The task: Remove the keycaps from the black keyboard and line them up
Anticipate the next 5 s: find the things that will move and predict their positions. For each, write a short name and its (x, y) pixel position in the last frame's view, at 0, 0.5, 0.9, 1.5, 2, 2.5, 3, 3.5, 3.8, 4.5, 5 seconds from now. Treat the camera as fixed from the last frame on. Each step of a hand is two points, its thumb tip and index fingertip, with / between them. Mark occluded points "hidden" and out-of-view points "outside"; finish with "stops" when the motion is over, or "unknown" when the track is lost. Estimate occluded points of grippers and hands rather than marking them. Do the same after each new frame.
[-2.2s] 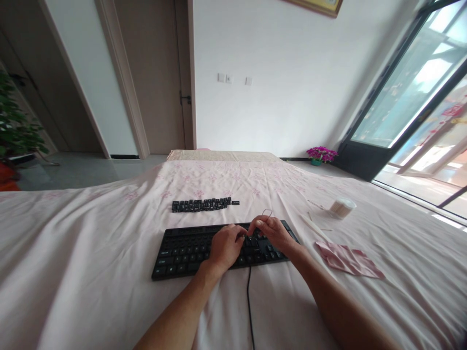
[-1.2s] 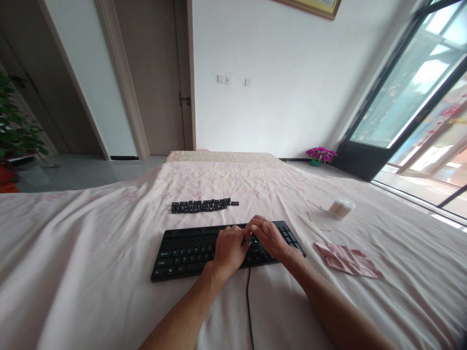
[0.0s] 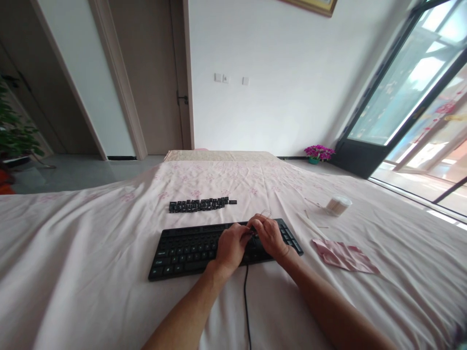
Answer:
left hand: (250, 235)/(252, 234) (251, 239)/(253, 239) (251, 235)/(249, 238) (241, 236)/(247, 233) (245, 238)/(248, 238) (253, 236)/(247, 241) (254, 235)/(249, 243) (254, 235)/(247, 242) (252, 232)/(249, 238) (236, 232)/(244, 226) (244, 236)/(247, 230)
right hand: (253, 219)/(249, 231) (250, 223)/(252, 236) (248, 225)/(249, 237) (250, 227)/(249, 238) (251, 225)/(248, 236) (252, 226)/(250, 239) (254, 227)/(252, 240) (254, 228)/(253, 240) (252, 227)/(251, 239) (255, 215)/(250, 219) (251, 233)/(250, 231)

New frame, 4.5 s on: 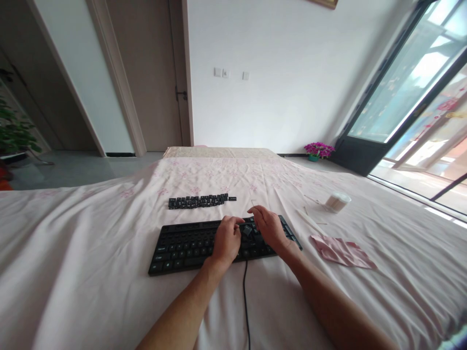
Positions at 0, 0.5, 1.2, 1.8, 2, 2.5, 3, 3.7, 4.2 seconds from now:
wire keycap puller: (257, 213) (251, 222) (250, 221) (252, 218) stops
large black keycap: (247, 229) (246, 226) (244, 225) (243, 224) stops
left hand: (236, 228)/(244, 222) (244, 232)/(247, 227) (244, 233)/(246, 227) (244, 227)/(244, 227) stops
right hand: (255, 211)/(250, 216) (251, 229)/(250, 227) (251, 230)/(251, 228) (248, 225)/(246, 224) (248, 224)/(244, 223) (249, 220)/(245, 221) (247, 224)/(241, 219) (247, 221)/(244, 220) (247, 220)/(242, 219)

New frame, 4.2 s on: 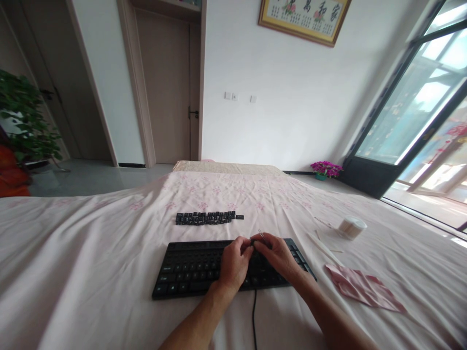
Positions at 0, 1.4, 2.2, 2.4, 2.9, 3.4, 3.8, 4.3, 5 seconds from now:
left hand: (251, 247)/(253, 246) (252, 249)/(254, 248) (252, 249)/(253, 245) (251, 249)/(252, 244) (249, 247)/(251, 243) (249, 248)/(251, 243) (249, 249)/(252, 243) (250, 249)/(252, 243) (250, 246)/(245, 234)

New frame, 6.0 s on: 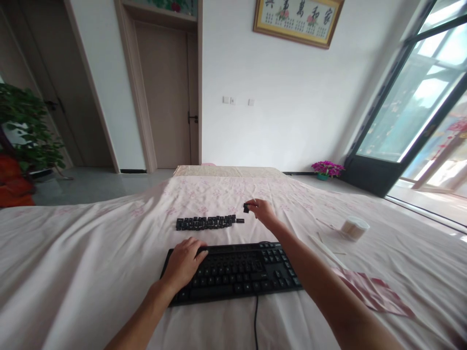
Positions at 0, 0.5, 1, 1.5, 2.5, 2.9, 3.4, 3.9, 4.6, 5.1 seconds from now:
wire keycap puller: hidden hidden hidden (254, 233) (177, 256) (175, 259) (188, 262) (185, 259) (183, 268) (193, 256)
large black keycap: (246, 208) (240, 212) (237, 215) stops
left hand: (205, 251)/(206, 248) (205, 250)/(206, 248) (205, 251)/(206, 248) (171, 252)/(177, 245) (159, 271)/(168, 265) (169, 274)/(170, 272) (170, 274)/(168, 278) (173, 274)/(174, 273) (172, 273)/(170, 277) (169, 274)/(174, 269)
right hand: (250, 207)/(246, 206) (241, 210)/(239, 211) (241, 205)/(242, 212) (248, 223)/(238, 235) (166, 262)/(172, 263) (161, 270)/(165, 270) (166, 275)/(169, 276) (166, 271)/(168, 273) (163, 277)/(166, 278) (173, 263)/(174, 266)

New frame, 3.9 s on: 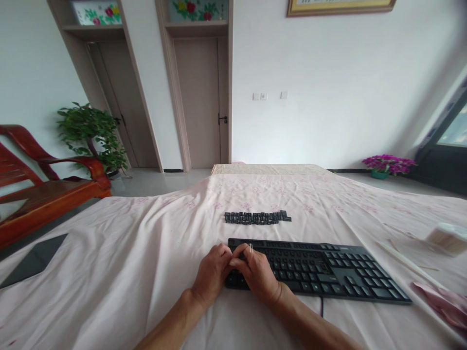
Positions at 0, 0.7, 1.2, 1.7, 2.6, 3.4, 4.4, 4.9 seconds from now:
wire keycap puller: (248, 250) (248, 257) (257, 248) (270, 235) (269, 232) (271, 235) (243, 251) (245, 253)
black keycap: hidden hidden (236, 259) (220, 227) hidden (229, 212) stops
left hand: (239, 262)/(236, 261) (237, 261)/(233, 265) (235, 261)/(237, 257) (218, 229)/(218, 225) unknown
right hand: (233, 258)/(235, 260) (233, 262)/(234, 264) (240, 252)/(240, 254) (258, 231)/(256, 237) (258, 230)/(257, 238) (262, 235)/(257, 243) (236, 258)/(235, 266) (241, 255)/(239, 264)

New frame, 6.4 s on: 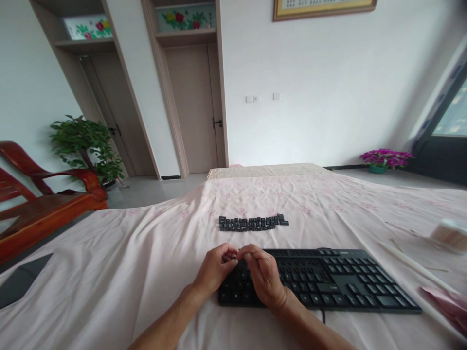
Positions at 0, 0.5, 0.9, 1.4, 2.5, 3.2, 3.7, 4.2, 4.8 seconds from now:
wire keycap puller: (248, 254) (257, 246) (256, 243) (255, 244) (248, 254) (243, 264) (249, 263) (262, 256) (260, 248)
small black keycap: (233, 257) (223, 213) (230, 213) (230, 217) (228, 221) (228, 221) (228, 221) (228, 221) hidden
small black keycap: hidden hidden hidden hidden hidden hidden hidden (240, 252) (233, 211)
left hand: (237, 263)/(239, 257) (223, 214)/(224, 212) (230, 212)/(230, 212) (230, 217)/(230, 217) (236, 259)/(239, 260) (244, 274)/(237, 281) (247, 271)/(244, 275) (236, 255)/(239, 250) (232, 213)/(232, 212)
right hand: (248, 254)/(240, 261) (252, 243)/(244, 251) (250, 244)/(243, 252) (249, 243)/(243, 253) (250, 254)/(241, 270) (237, 265)/(237, 281) (246, 262)/(242, 277) (256, 253)/(246, 258) (257, 244)/(249, 254)

